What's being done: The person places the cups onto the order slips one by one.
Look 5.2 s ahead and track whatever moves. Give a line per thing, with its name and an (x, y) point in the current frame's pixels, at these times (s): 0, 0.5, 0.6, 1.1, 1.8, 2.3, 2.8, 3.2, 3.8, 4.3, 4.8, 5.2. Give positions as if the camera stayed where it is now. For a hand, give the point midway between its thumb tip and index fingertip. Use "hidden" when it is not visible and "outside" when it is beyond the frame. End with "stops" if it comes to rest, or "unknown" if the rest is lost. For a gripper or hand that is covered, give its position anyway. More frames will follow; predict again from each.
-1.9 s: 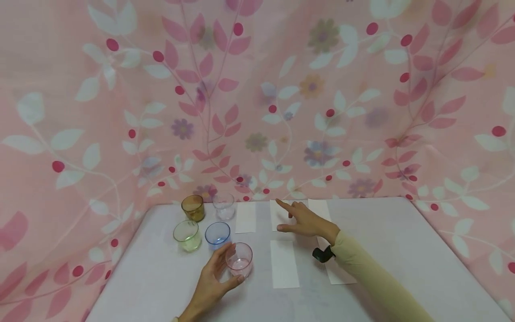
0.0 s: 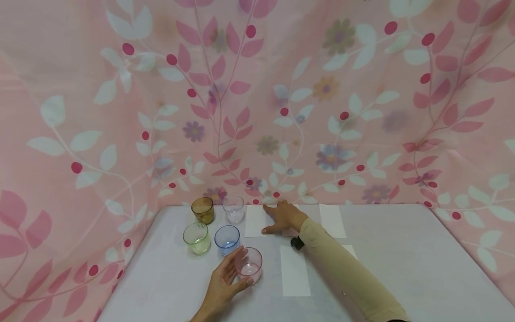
pink glass cup: (249, 265) (248, 265) (248, 265) (241, 240) (230, 201) (233, 193) (238, 193) (246, 195) (252, 203) (256, 207) (258, 210) (258, 211)
left hand: (246, 263) (246, 265) (247, 264) (233, 240) (222, 197) (231, 188) (239, 189) (246, 189) (251, 201) (256, 207) (257, 210) (257, 211)

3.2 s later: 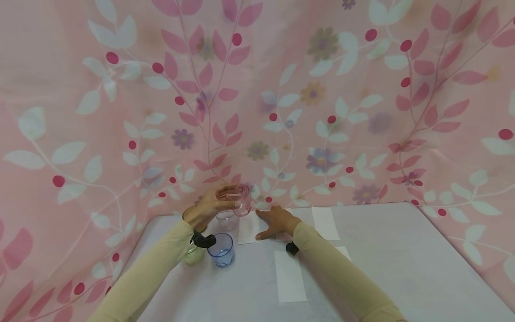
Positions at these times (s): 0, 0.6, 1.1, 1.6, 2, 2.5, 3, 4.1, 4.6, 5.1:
pink glass cup: (238, 200) (244, 208) (248, 212) (250, 215) stops
left hand: (237, 194) (243, 206) (248, 212) (249, 216) (249, 216) (249, 217) (247, 215) (235, 201) (221, 220) (219, 236)

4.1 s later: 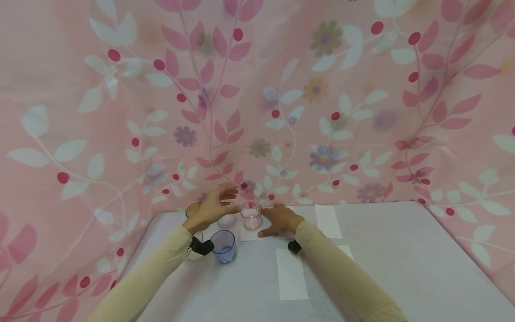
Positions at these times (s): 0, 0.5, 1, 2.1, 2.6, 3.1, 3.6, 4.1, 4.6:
left hand: (237, 199) (223, 218) (220, 233) (223, 243) (224, 244) (224, 246) (224, 246) (224, 246) (230, 244)
right hand: (257, 225) (258, 225) (257, 225) (257, 224) (273, 215) (291, 220) (294, 222) stops

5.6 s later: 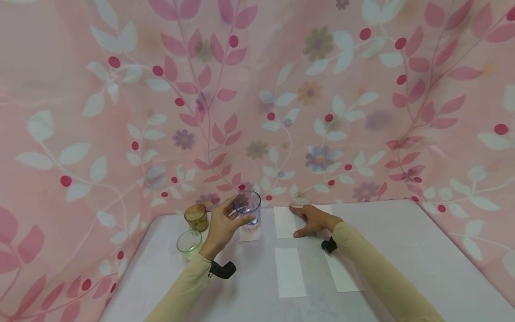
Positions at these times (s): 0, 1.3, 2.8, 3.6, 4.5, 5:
blue glass cup: (247, 207) (277, 207) (284, 214) stops
left hand: (246, 206) (276, 204) (285, 211) (284, 212) (272, 207) (192, 216)

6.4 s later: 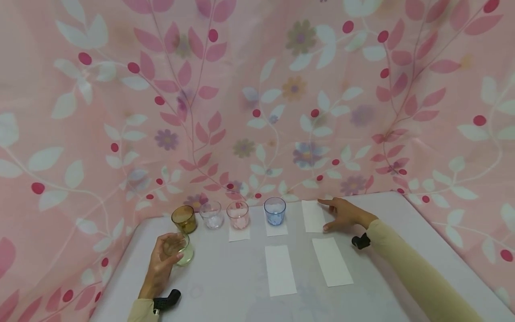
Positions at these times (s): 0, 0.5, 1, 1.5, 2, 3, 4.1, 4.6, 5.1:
green glass cup: (181, 250) (180, 249) (180, 249) (176, 244) (187, 231) (252, 202) (312, 210) (316, 212) (315, 213)
left hand: (176, 246) (176, 247) (176, 247) (169, 240) (180, 230) (253, 201) (314, 209) (320, 209) (317, 207)

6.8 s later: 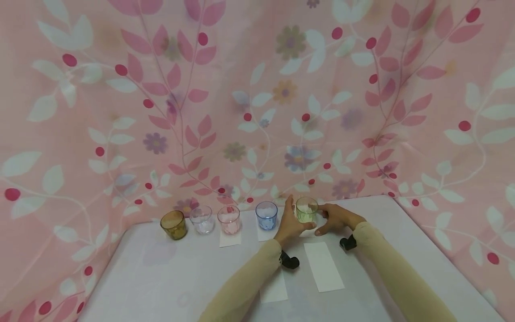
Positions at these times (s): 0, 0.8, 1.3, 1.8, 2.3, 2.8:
left hand: (302, 209) (296, 200) (238, 204) (173, 204) (163, 216) (171, 221)

